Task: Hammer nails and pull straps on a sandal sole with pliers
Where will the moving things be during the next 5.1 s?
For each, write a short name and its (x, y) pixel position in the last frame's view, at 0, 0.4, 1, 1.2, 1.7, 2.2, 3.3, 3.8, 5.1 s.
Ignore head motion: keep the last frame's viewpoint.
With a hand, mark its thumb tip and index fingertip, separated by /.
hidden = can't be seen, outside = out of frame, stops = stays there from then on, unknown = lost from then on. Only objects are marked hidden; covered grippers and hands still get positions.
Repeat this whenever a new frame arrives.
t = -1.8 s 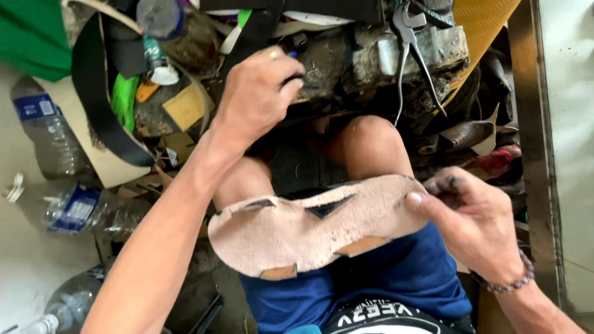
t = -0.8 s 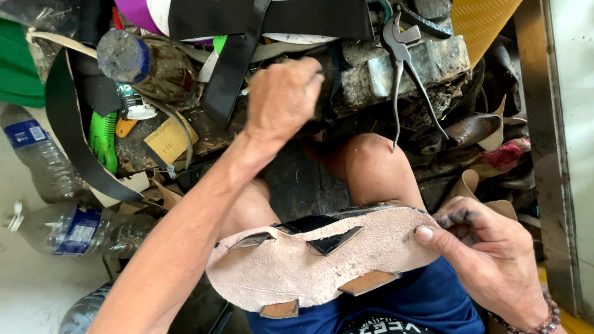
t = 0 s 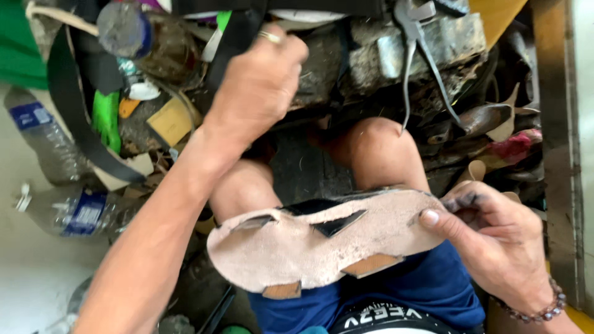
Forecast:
sandal with tan sole and black straps on a shoe last: (325, 241) (330, 237) (307, 256) (306, 257) (298, 262) (287, 272) (277, 289) (276, 290) (271, 299)
metal lasting pliers: (414, 42) (414, 42) (414, 42) (414, 42) (414, 42) (431, 41) (320, 290) (319, 293) outside
left hand: (294, 65)/(294, 64) (210, 282)/(204, 264) (241, 291)/(242, 280) (238, 293)/(241, 284) (248, 287)/(247, 282) (241, 291)/(242, 286) (238, 299)/(236, 298) (234, 302)/(231, 302) (237, 320)/(206, 302)
right hand: (425, 211)/(443, 220) (420, 204)/(443, 209) (407, 207)/(423, 207) (406, 205)/(422, 208) (399, 213)/(417, 222) (412, 107)/(439, 45) outside/(302, 291) outside/(302, 301) outside

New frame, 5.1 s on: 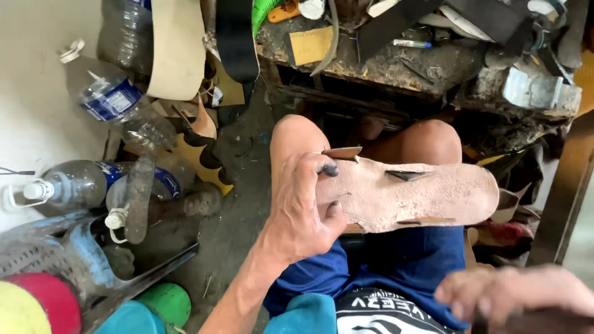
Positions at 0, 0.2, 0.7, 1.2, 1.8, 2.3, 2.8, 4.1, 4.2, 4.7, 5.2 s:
metal lasting pliers: (481, 320) (383, 220) (444, 223) (504, 194) (540, 137) (548, 122) (547, 126) (543, 124) (547, 118) (546, 121) (545, 125)
left hand: (330, 208)/(331, 173) (327, 208)/(332, 169) (336, 204)/(335, 165) (328, 196)/(331, 165) (261, 131)/(260, 135) (341, 59)/(343, 48) (342, 58)/(337, 46) (348, 43)/(347, 29) (345, 46)/(342, 27) (343, 42)/(343, 27) (345, 40)/(335, 32)
right hand: outside/(485, 322) (374, 264)/(367, 224) (406, 284)/(406, 255) (437, 260)/(435, 232) (489, 183)/(485, 181) (507, 174)/(497, 165) (506, 181)/(496, 161) (501, 174)/(487, 167) (510, 167)/(494, 169) (505, 172)/(493, 156) (507, 175)/(491, 158)

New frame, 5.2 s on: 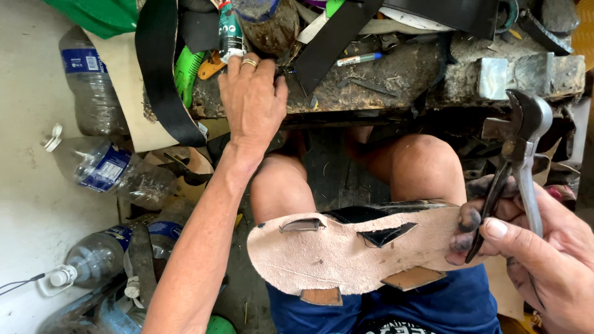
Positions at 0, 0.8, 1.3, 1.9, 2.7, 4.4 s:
sandal with tan sole and black straps on a shoe last: (357, 250) (368, 254) (368, 264) (374, 264) (365, 257) (360, 273)
metal lasting pliers: (517, 160) (513, 163) (503, 170) (498, 169) (554, 275) (412, 284)
left hand: (282, 78)/(269, 74) (287, 252)/(296, 243) (380, 265)/(389, 268) (375, 259)/(384, 261) (369, 256)/(381, 255) (357, 291)/(368, 254)
right hand: (488, 218)/(470, 188) (480, 220)/(469, 197) (472, 227)/(458, 194) (466, 227)/(457, 203) outside/(483, 281) outside/(410, 331)

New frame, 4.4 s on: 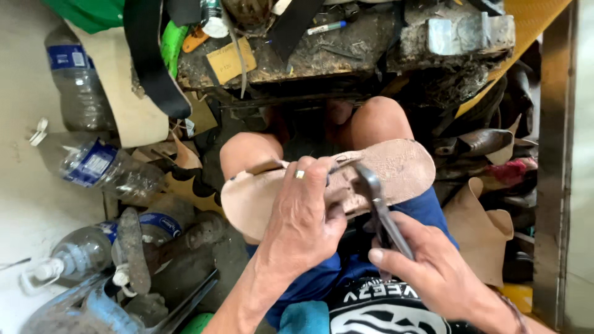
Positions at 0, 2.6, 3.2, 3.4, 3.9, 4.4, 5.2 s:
sandal with tan sole and black straps on a shoe last: (329, 186) (330, 188) (319, 193) (316, 193) (324, 193) (322, 197) (323, 182)
metal lasting pliers: (379, 206) (381, 212) (439, 170) (414, 209) (388, 215) (376, 220) (365, 207)
left hand: (329, 207)/(334, 166) (329, 206)/(333, 163) (269, 198)/(239, 166) (282, 193)/(258, 158) (307, 189)/(301, 186) (308, 190)/(303, 184) (300, 175)/(289, 177)
right hand: (376, 254)/(379, 249) (369, 239)/(380, 248) (423, 209)/(457, 171) (410, 251)/(414, 263) (394, 258)/(376, 262) (377, 257)/(413, 266) (359, 236)/(366, 245)

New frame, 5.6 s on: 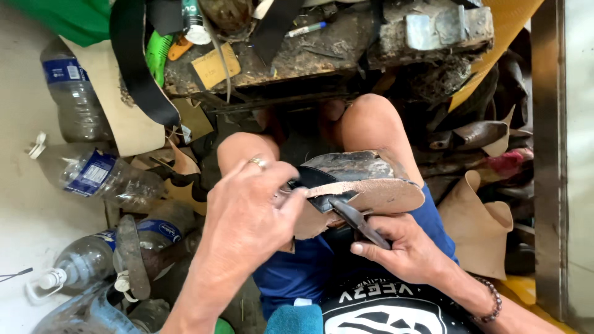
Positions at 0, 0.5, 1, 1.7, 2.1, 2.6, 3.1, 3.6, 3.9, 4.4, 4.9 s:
sandal with tan sole and black straps on a shoe last: (323, 192) (320, 197) (321, 197) (318, 198) (320, 198) (318, 196) (313, 184) (316, 173) (320, 185) (325, 198) (323, 201)
metal lasting pliers: (357, 222) (356, 242) (355, 238) (361, 227) (379, 224) (386, 216) (376, 204) (376, 204) (377, 212) (389, 243) (382, 246)
left hand: (301, 188)/(296, 184) (349, 200)/(336, 184) (340, 191)/(327, 181) (305, 208)/(305, 181) (313, 199)/(311, 186) (312, 197)/(305, 177) (306, 185)/(301, 160) (303, 174)/(301, 152) (304, 189)/(296, 168) (333, 232)/(320, 205) (350, 206)/(334, 200)
right hand: (352, 245)/(384, 249) (360, 257)/(383, 261) (360, 257)/(385, 265) (364, 258)/(402, 266) (381, 256)/(417, 274) (389, 249)/(426, 261) (380, 228)/(404, 229) (380, 219)/(405, 219) (381, 227)/(407, 228) (393, 260)/(422, 266) (385, 263)/(412, 273)

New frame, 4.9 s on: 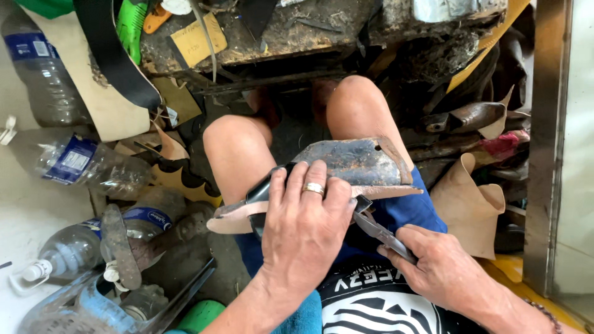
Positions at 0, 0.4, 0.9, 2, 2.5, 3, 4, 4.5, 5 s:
sandal with tan sole and black straps on a shoe last: (320, 188) (313, 191) (321, 189) (321, 180) (322, 181) (325, 189) (329, 200) stops
metal lasting pliers: (381, 234) (365, 241) (380, 234) (385, 220) (382, 220) (383, 228) (385, 237) (386, 235) (390, 238)
black leather strip: (257, 19) (257, 19) (257, 19) (257, 19) (257, 19) (257, 19) outside stops
left hand: (350, 194)/(333, 188) (347, 196)/(331, 182) (334, 204)/(334, 179) (347, 184)/(351, 179) (220, 83)/(225, 77) (295, 26)/(296, 25) (294, 34)/(287, 5) (268, 20)/(267, 7) (239, 12)/(230, 15)
right hand: (384, 251)/(412, 260) (368, 266)/(385, 269) (387, 253)/(411, 260) (387, 234)/(416, 244) (385, 233)/(413, 241) (385, 236)/(411, 244) (387, 246)/(413, 246) stops

